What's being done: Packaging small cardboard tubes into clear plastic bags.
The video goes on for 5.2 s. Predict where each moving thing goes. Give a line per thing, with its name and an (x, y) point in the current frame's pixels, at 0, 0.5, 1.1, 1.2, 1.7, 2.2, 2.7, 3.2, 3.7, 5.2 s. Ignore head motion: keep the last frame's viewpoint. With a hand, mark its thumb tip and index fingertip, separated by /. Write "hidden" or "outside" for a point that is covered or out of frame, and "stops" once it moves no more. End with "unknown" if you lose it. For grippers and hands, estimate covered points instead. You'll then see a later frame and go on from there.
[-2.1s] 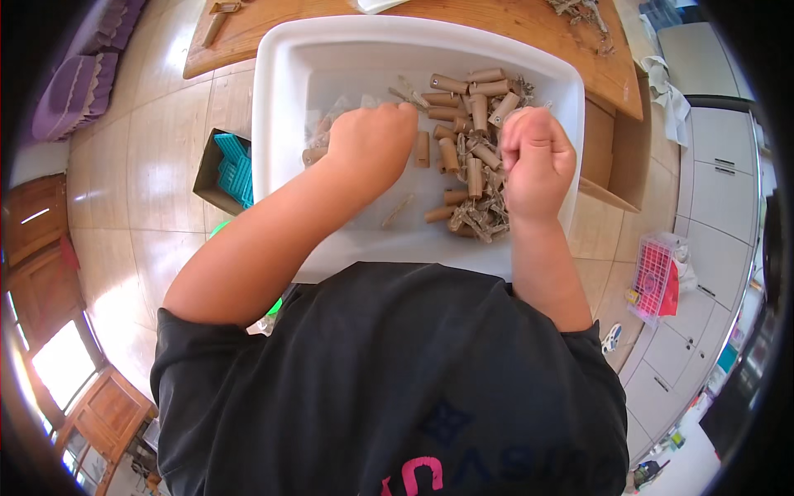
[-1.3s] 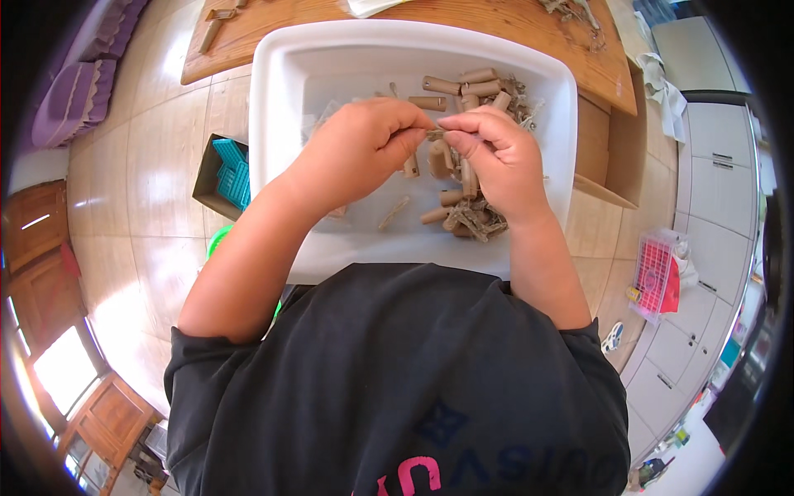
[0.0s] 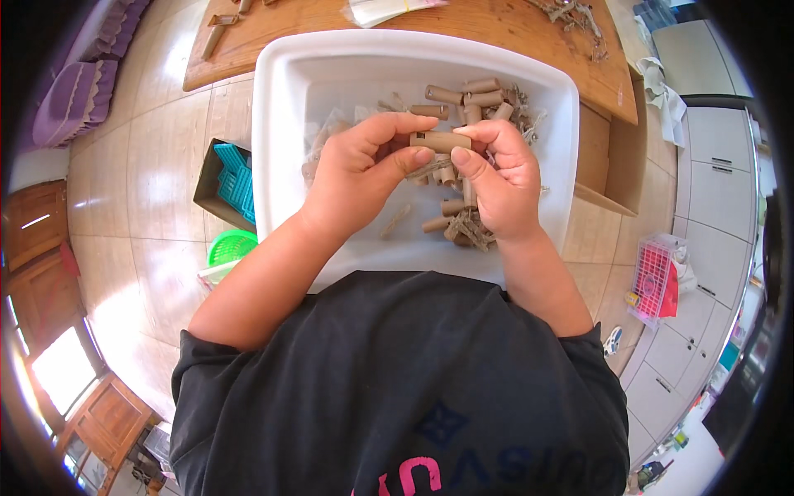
brown cardboard tube: (439, 143) (422, 144) (452, 121) (459, 115) (483, 106) (443, 129) (429, 160) (432, 159) (421, 158) (415, 182)
small twine bundle: (428, 167) (411, 173) (441, 144) (442, 140) (461, 127) (434, 150) (425, 185) (424, 185) (414, 189) hidden
small clear plastic bag: hidden hidden hidden hidden (389, 136) (406, 138) (404, 199) (405, 193) (405, 196) (411, 180)
stack of clear plastic bags: (387, 10) (402, 6) (364, 16) stops
left hand: (429, 156)/(432, 123) (378, 2)/outside (328, 20)/(320, 13) (331, 39)/(312, 39) (370, 118)/(361, 128) (389, 131)/(385, 126) (418, 171)/(417, 170) (411, 164)/(414, 164) (417, 170)/(416, 165) (418, 148)/(423, 146)
right hand: (455, 152)/(461, 138) (438, 157)/(444, 139) (468, 138)/(476, 117) (473, 131)/(484, 111) (492, 131)/(509, 110) (460, 146)/(465, 123) (449, 168)/(439, 144) (451, 169)/(443, 147) (433, 165)/(433, 153) (443, 142)/(449, 122)

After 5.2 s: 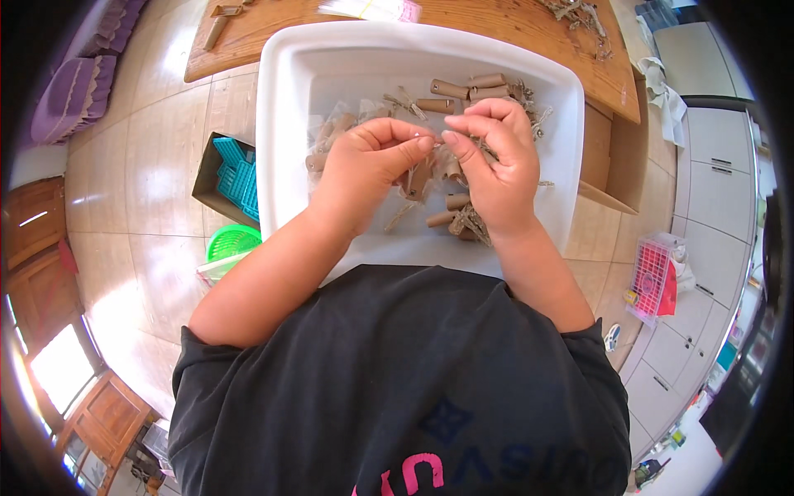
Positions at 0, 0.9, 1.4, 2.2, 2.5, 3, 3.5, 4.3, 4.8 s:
brown cardboard tube: (419, 176) (420, 182) (423, 172) (415, 169) (384, 139) (334, 94) stops
brown cardboard tube: (428, 163) (428, 163) (428, 163) (428, 163) (428, 163) (428, 163) (435, 157) (430, 144) hidden
small twine bundle: hidden hidden (440, 174) (430, 173) (388, 140) (319, 94) stops
small twine bundle: (403, 104) (403, 104) (403, 104) (403, 104) (403, 104) (419, 114) (444, 125) (444, 120) (468, 103)
small clear plastic bag: (418, 174) (425, 179) (429, 168) (421, 166) (387, 137) (329, 94) stops
left hand: (425, 141)/(430, 140) (422, 147)/(428, 144) (407, 131)/(411, 126) (398, 134)/(403, 133) (329, 86)/(332, 76) (399, 95)/(399, 89) (419, 106)/(412, 108) (453, 135)/(444, 127) (449, 142)/(450, 131)
right hand: (451, 136)/(458, 116) (540, 100)/(529, 101) (453, 135)/(450, 134) (444, 143)/(440, 142) (487, 115)/(481, 113) (405, 234)/(402, 227) (462, 135)/(466, 113) (473, 128)/(468, 120) (496, 112)/(490, 117)

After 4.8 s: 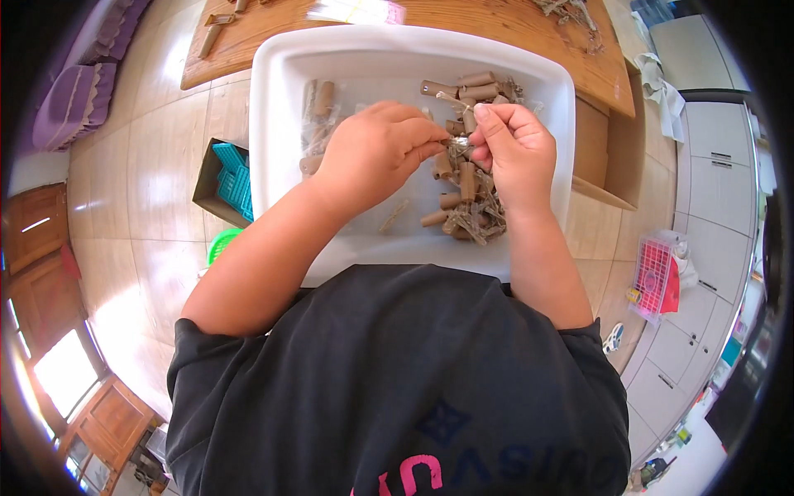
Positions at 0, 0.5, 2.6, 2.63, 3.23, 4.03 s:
brown cardboard tube: hidden hidden (427, 133) (427, 133) (430, 134) (469, 105)
small twine bundle: (454, 100) (421, 72) (422, 151) (422, 151) (425, 151) (453, 123)
stack of clear plastic bags: (357, 11) (357, 11) (359, 10) (360, 10) (393, 5) (393, 5)
left hand: (437, 140)/(438, 130) (415, 84)/(424, 90) outside outside outside (380, 114)/(365, 123)
right hand: (483, 108)/(478, 114) (501, 100)/(495, 112) (450, 129)/(444, 124) (449, 129)/(443, 124) (450, 130)/(443, 126) (484, 123)/(491, 105)

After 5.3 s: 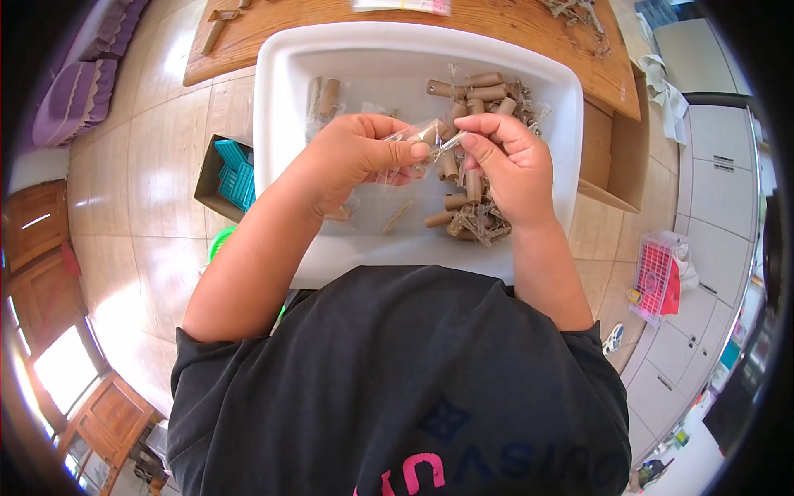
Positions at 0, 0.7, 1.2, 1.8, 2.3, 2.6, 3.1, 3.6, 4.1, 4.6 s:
brown cardboard tube: (426, 135) (425, 142) (425, 149) (425, 153) (419, 142) (419, 146) (421, 145) (420, 146) (417, 147) (417, 133)
small twine bundle: (447, 144) (421, 160) (418, 170) hidden hidden hidden (440, 139) (435, 167) (435, 143) (434, 144)
small clear plastic bag: (403, 159) (401, 161) (410, 177) (422, 175) (420, 154) (422, 151) (430, 146) (428, 154) (423, 148) (416, 148)
left hand: (425, 147)/(424, 144) (418, 136)/(421, 135) (425, 132)/(431, 135) (441, 161)/(434, 153) (439, 152)/(427, 130) (441, 163)/(420, 104) (435, 162)/(438, 119) (429, 162)/(430, 134) (431, 166)/(420, 105) (416, 140)/(418, 124)
right hand: (461, 141)/(459, 129) (445, 152)/(448, 151) (441, 152)/(445, 144) (444, 153)/(446, 147) (445, 148)/(453, 139) (469, 127)/(470, 127) (466, 131)/(455, 137) (459, 137)/(458, 128) (461, 135)/(465, 120) (462, 134)/(465, 119)

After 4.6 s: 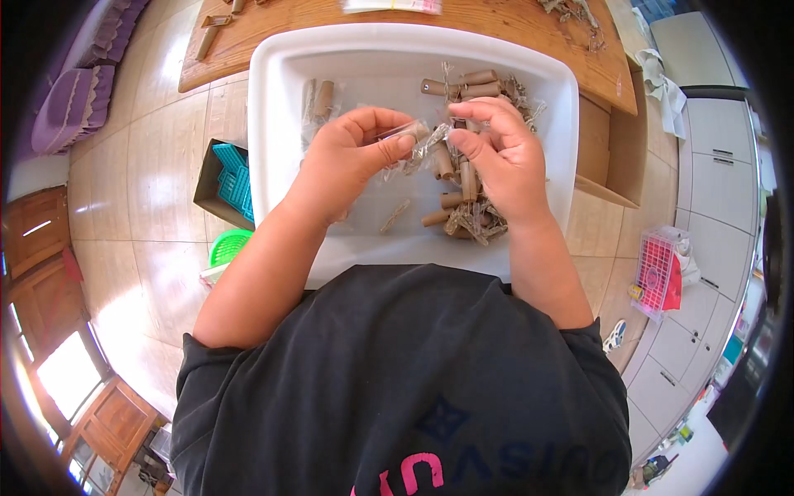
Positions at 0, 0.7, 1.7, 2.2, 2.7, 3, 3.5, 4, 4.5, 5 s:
brown cardboard tube: (411, 134) (401, 146) (410, 160) (416, 170) (417, 173) (423, 179) (414, 156) (419, 163) (409, 166) (363, 156)
small twine bundle: (428, 144) (415, 157) (415, 171) (428, 180) (425, 177) (423, 175) (420, 172) (433, 166) (422, 171) hidden
small clear plastic bag: (409, 149) (402, 162) (410, 164) (419, 172) (426, 170) (423, 177) (418, 160) (423, 160) (415, 163) (365, 160)
left hand: (409, 140)/(411, 125) (402, 129)/(416, 130) (411, 130)/(413, 128) (417, 141)/(425, 135) (420, 151)/(429, 147) (423, 151)/(434, 144) (404, 129)/(410, 128) (407, 134)/(413, 127) (388, 142)/(408, 144) (348, 135)/(357, 127)
right hand: (456, 133)/(458, 118) (449, 143)/(455, 139) (439, 149)/(438, 147) (440, 139)/(445, 128) (494, 108)/(492, 118) (438, 141)/(445, 137) (528, 100)/(519, 101) (451, 133)/(447, 135) (460, 129)/(451, 129) (461, 120)/(452, 129)

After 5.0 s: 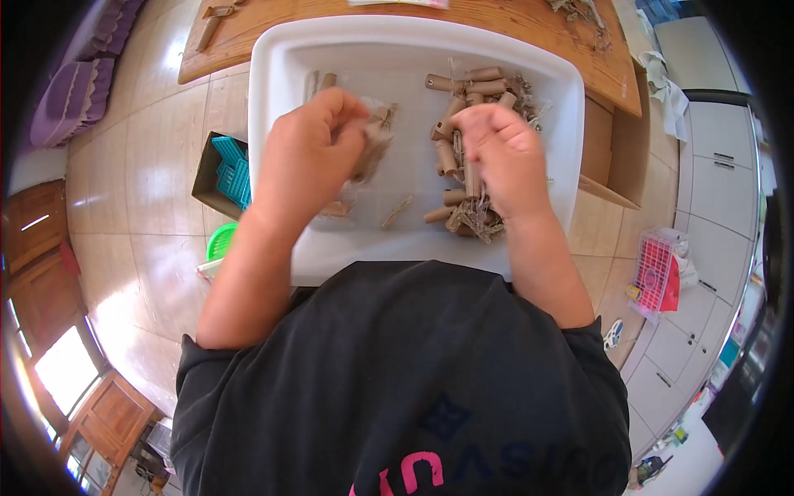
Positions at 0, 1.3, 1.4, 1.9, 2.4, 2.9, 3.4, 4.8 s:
brown cardboard tube: (366, 151) hidden hidden hidden hidden (317, 182) (317, 182) hidden
brown cardboard tube: (438, 215) (417, 151) (429, 151) (432, 127) (435, 129) (447, 113) (449, 113) (437, 144)
small twine bundle: (396, 212) (435, 116) (449, 96) (427, 142) (446, 138) (439, 129) (442, 128) (442, 162)
small clear plastic bag: (367, 155) hidden hidden hidden hidden (322, 182) (322, 182) hidden
left hand: (351, 129)/(360, 121) (418, 107)/(438, 127) (423, 116)/(443, 135) (420, 113)/(417, 121) (426, 120)/(418, 120) outside outside (421, 166)/(413, 151)
right hand: (466, 117)/(456, 126) (463, 124)/(460, 123) (477, 114)/(471, 114) (460, 135)/(454, 118) (448, 143)/(450, 116) (464, 123)/(458, 110) (466, 120)/(461, 110) (452, 144)/(448, 134)

